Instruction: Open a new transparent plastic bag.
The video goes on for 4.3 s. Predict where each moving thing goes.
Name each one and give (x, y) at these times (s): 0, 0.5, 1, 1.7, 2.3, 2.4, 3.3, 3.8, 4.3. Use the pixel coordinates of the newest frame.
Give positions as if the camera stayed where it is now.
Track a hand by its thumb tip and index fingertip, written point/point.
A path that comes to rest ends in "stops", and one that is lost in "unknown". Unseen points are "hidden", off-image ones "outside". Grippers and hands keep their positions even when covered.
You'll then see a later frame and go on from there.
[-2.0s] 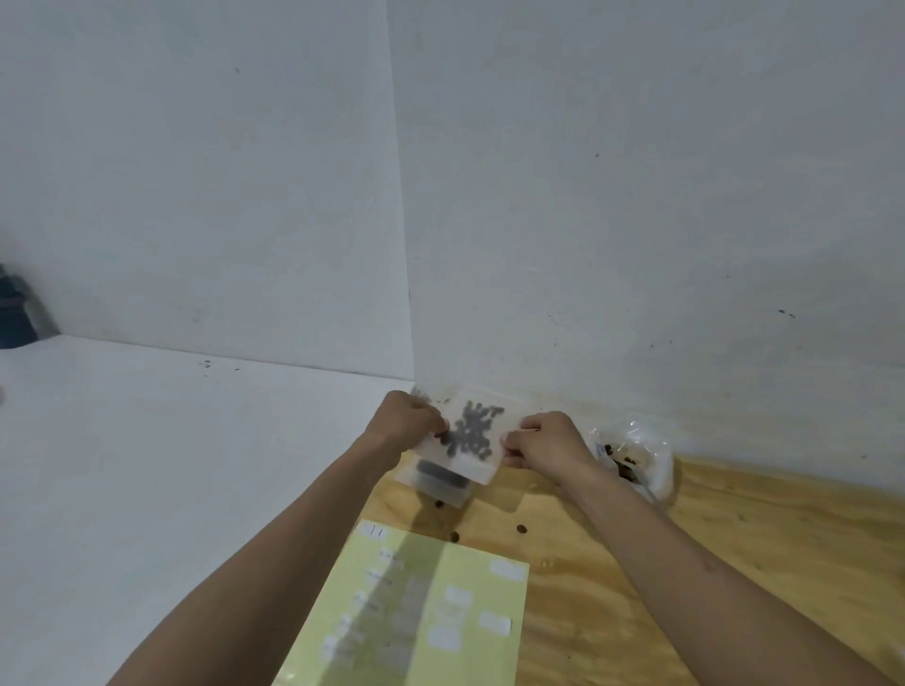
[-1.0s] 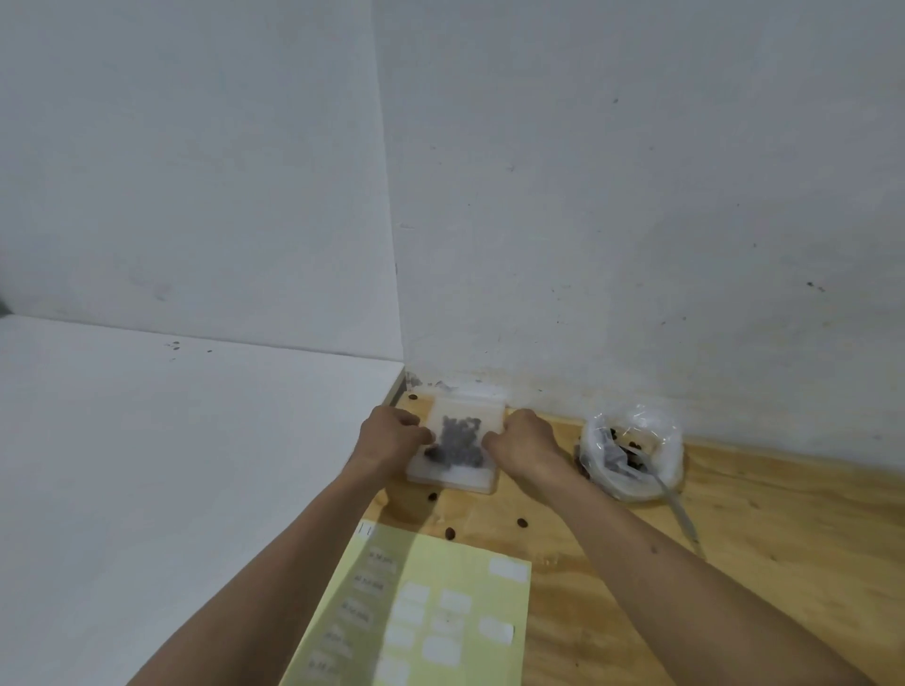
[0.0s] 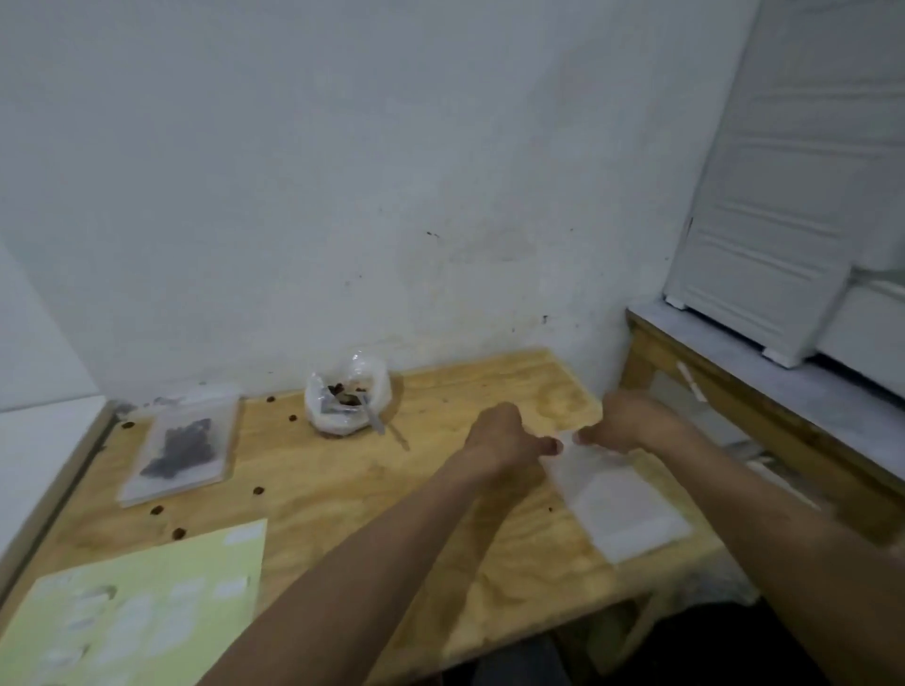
clear plastic zip bag: (614, 495) (622, 492) (477, 356) (354, 345) (356, 352) (360, 347) (353, 357) (354, 359) (353, 368)
left hand: (559, 442)/(523, 443) (561, 433)/(551, 431) (453, 321)/(454, 326) (341, 338)/(347, 336) (324, 340)/(341, 345) (336, 325)/(348, 340) (371, 393)/(333, 309) (375, 395)/(333, 299) (375, 394)/(345, 317)
right hand: (570, 434)/(603, 441) (609, 435)/(648, 437) (501, 295)/(501, 334) (352, 300)/(361, 329) (373, 327)/(385, 337) (372, 320)/(383, 330) (346, 337)/(373, 316) (369, 351)/(354, 348) (355, 363)/(350, 367)

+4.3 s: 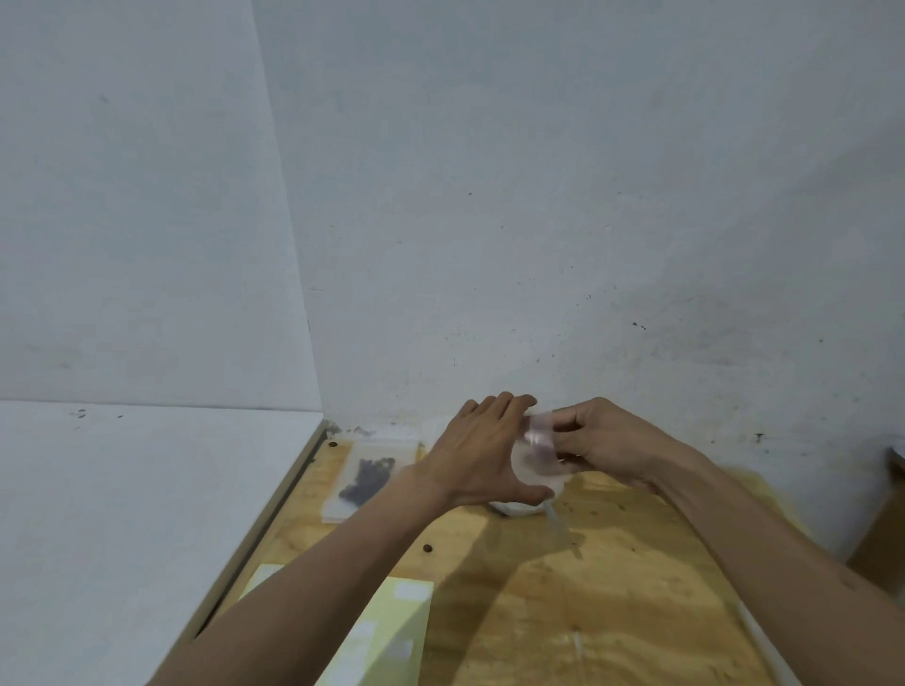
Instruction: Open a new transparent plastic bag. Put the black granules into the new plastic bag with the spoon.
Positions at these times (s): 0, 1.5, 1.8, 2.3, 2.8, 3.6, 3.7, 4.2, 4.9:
clear plastic zip bag: (532, 453) (475, 481) (465, 484) (452, 489) (440, 494) (456, 492) (451, 492) (450, 499) (449, 509)
metal spoon: (554, 521) (567, 471) (573, 481) (584, 411) (569, 405) (576, 469) (577, 462) (585, 417) (581, 452)
left hand: (550, 486)/(531, 398) (546, 445)/(509, 449) (541, 447)/(499, 451) (518, 461)/(491, 426) (511, 452)/(479, 432) (519, 451)/(489, 433) (515, 451)/(484, 432) (516, 464)/(487, 429) (515, 476)/(495, 463)
right hand: (537, 450)/(529, 451) (598, 453)/(599, 486) (612, 476)/(597, 496) (635, 404)/(620, 421) (600, 382)/(592, 408) (620, 459)/(601, 485) (623, 452)/(603, 477) (635, 402)/(616, 422) (614, 424)/(617, 462)

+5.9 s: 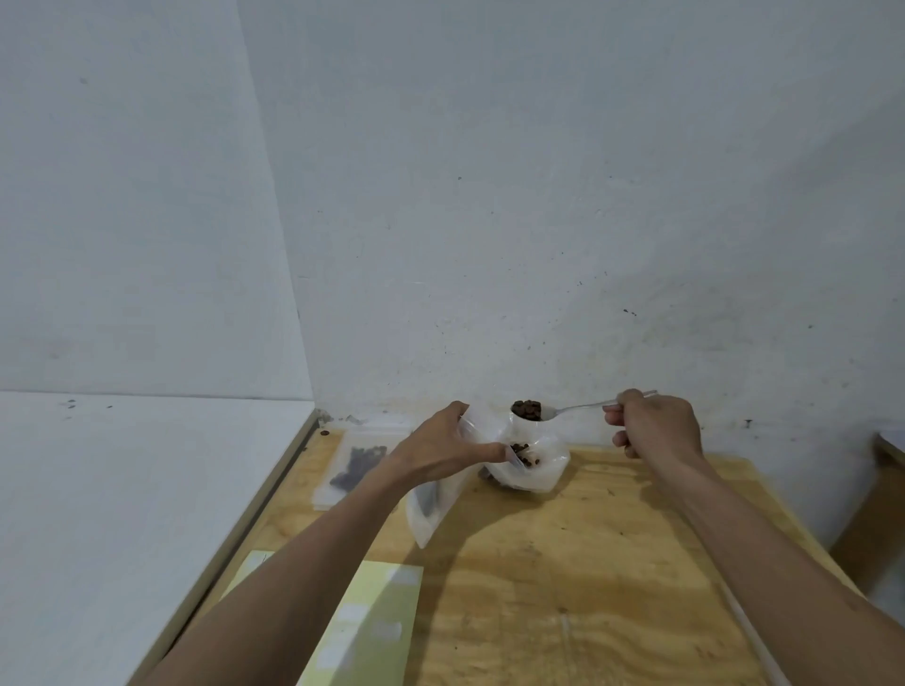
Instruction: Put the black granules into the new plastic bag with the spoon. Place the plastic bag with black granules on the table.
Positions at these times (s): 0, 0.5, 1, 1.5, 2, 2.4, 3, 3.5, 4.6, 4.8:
clear plastic zip bag: (440, 487) (441, 486) (416, 486) (449, 467) (463, 457) (439, 457) (443, 479) (412, 463) (363, 448) (357, 460)
metal spoon: (577, 407) (560, 394) (545, 396) (558, 452) (558, 465) stops
left hand: (513, 448)/(482, 424) (510, 439)/(474, 424) (485, 426)/(443, 398) (503, 402)/(460, 393) (450, 390)/(465, 384) (459, 380)/(463, 388) (452, 397)/(456, 409) (408, 380)/(413, 386) (332, 452)/(329, 446) (331, 459)/(331, 460)
right hand: (628, 401)/(609, 416) (610, 376)/(590, 399) (591, 384)/(571, 404) (574, 441)/(571, 464) (532, 407)/(529, 418) (485, 409)/(488, 405) (468, 403)/(470, 414) (470, 408)/(475, 422) (396, 453)/(398, 465) (386, 461)/(390, 473)

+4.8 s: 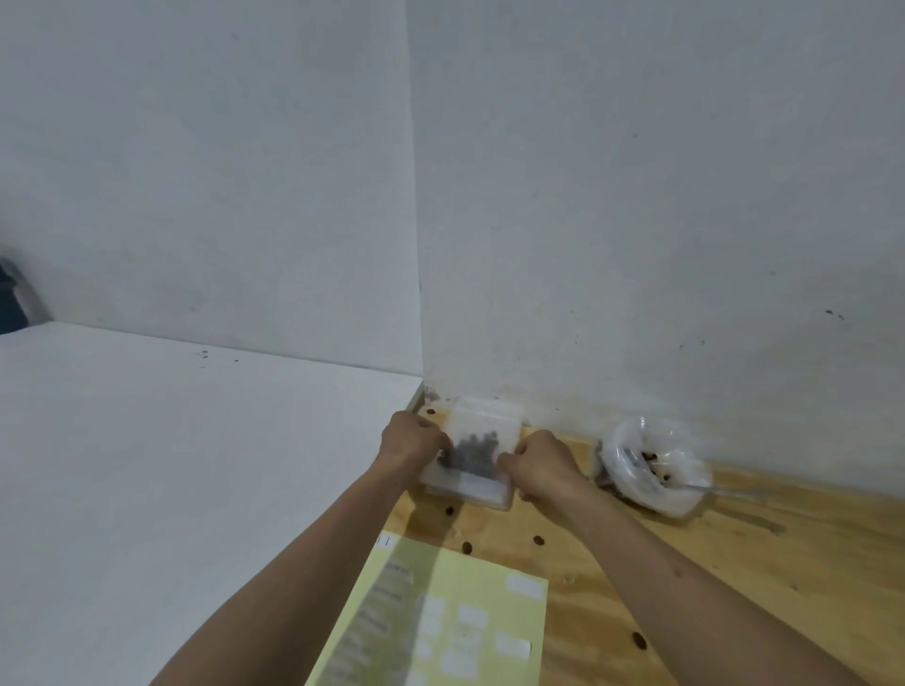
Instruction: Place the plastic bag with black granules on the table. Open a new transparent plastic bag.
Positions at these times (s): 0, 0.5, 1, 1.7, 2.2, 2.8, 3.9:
clear plastic zip bag: hidden hidden outside outside outside (679, 420) (669, 412)
left hand: (445, 446)/(444, 446) (441, 427)/(431, 413) (825, 515)/(800, 498) outside outside (683, 395)/(654, 391) (680, 468)/(643, 331)
right hand: (503, 456)/(508, 470) (513, 432)/(522, 455) outside outside outside (675, 363)/(666, 391) (664, 380)/(652, 366)

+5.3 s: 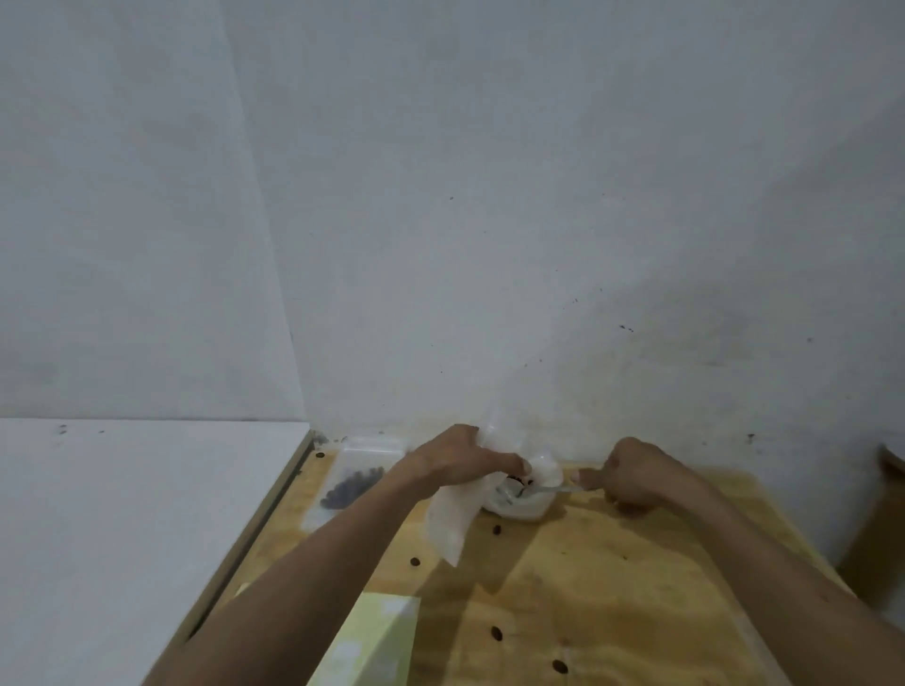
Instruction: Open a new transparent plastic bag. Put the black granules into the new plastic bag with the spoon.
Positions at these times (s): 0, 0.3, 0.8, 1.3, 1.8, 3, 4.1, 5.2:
clear plastic zip bag: (462, 498) (460, 490) (469, 479) (459, 481) (451, 499) (465, 502) (457, 506) (449, 502)
metal spoon: (556, 488) (541, 468) (557, 463) (556, 483) (576, 446) (556, 483) (567, 412) (548, 405)
left hand: (531, 467)/(507, 470) (521, 457)/(492, 470) (514, 446)/(466, 455) (512, 453)/(491, 456) (507, 487)/(471, 422) (522, 477)/(493, 432) (510, 484)/(474, 433) (506, 478)/(467, 425)
right hand: (573, 475)/(609, 498) (552, 458)/(556, 459) (582, 443)/(574, 455) (597, 487)/(588, 491) (623, 444)/(616, 453) (594, 472)/(579, 488) (603, 387)/(589, 393) (598, 385)/(590, 395)

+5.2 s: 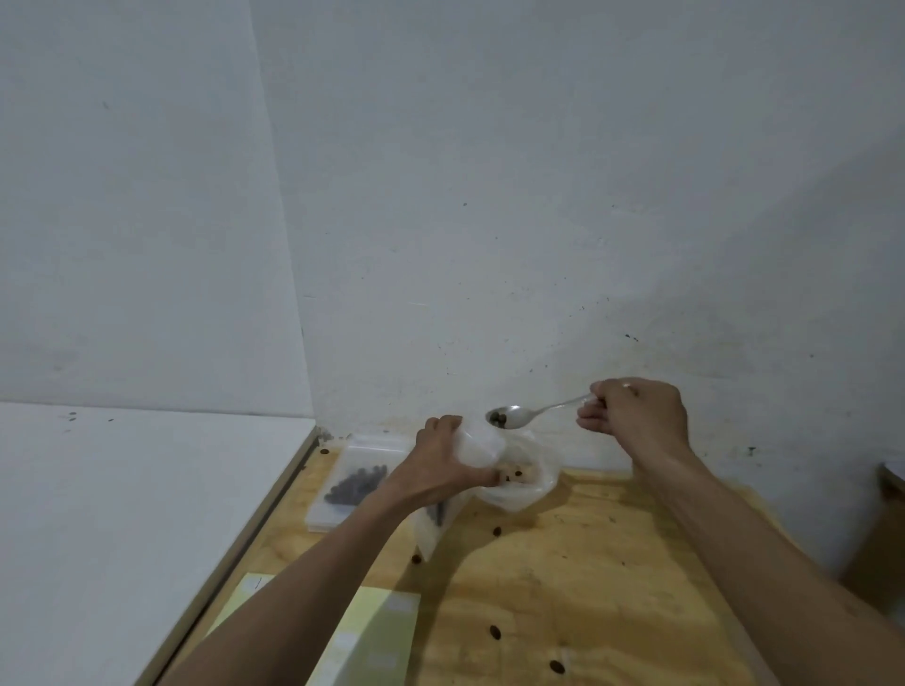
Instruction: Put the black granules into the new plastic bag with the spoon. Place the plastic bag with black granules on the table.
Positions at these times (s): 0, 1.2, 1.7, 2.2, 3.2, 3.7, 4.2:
clear plastic zip bag: (448, 499) (468, 481) (459, 490) (432, 458) (365, 471) (361, 482) (359, 481)
metal spoon: (549, 407) (542, 514) stops
left hand: (505, 478)/(468, 425) (461, 401)/(464, 416) (459, 405)/(461, 421) (419, 384)/(421, 391) (341, 469)/(342, 459) (340, 480)/(328, 485) (333, 457)/(325, 459)
right hand: (599, 389)/(591, 398) (512, 420)/(513, 398) (474, 417)/(475, 429) (469, 400)/(486, 431) (388, 464)/(396, 483) (383, 475)/(395, 491) (384, 461)/(392, 478)

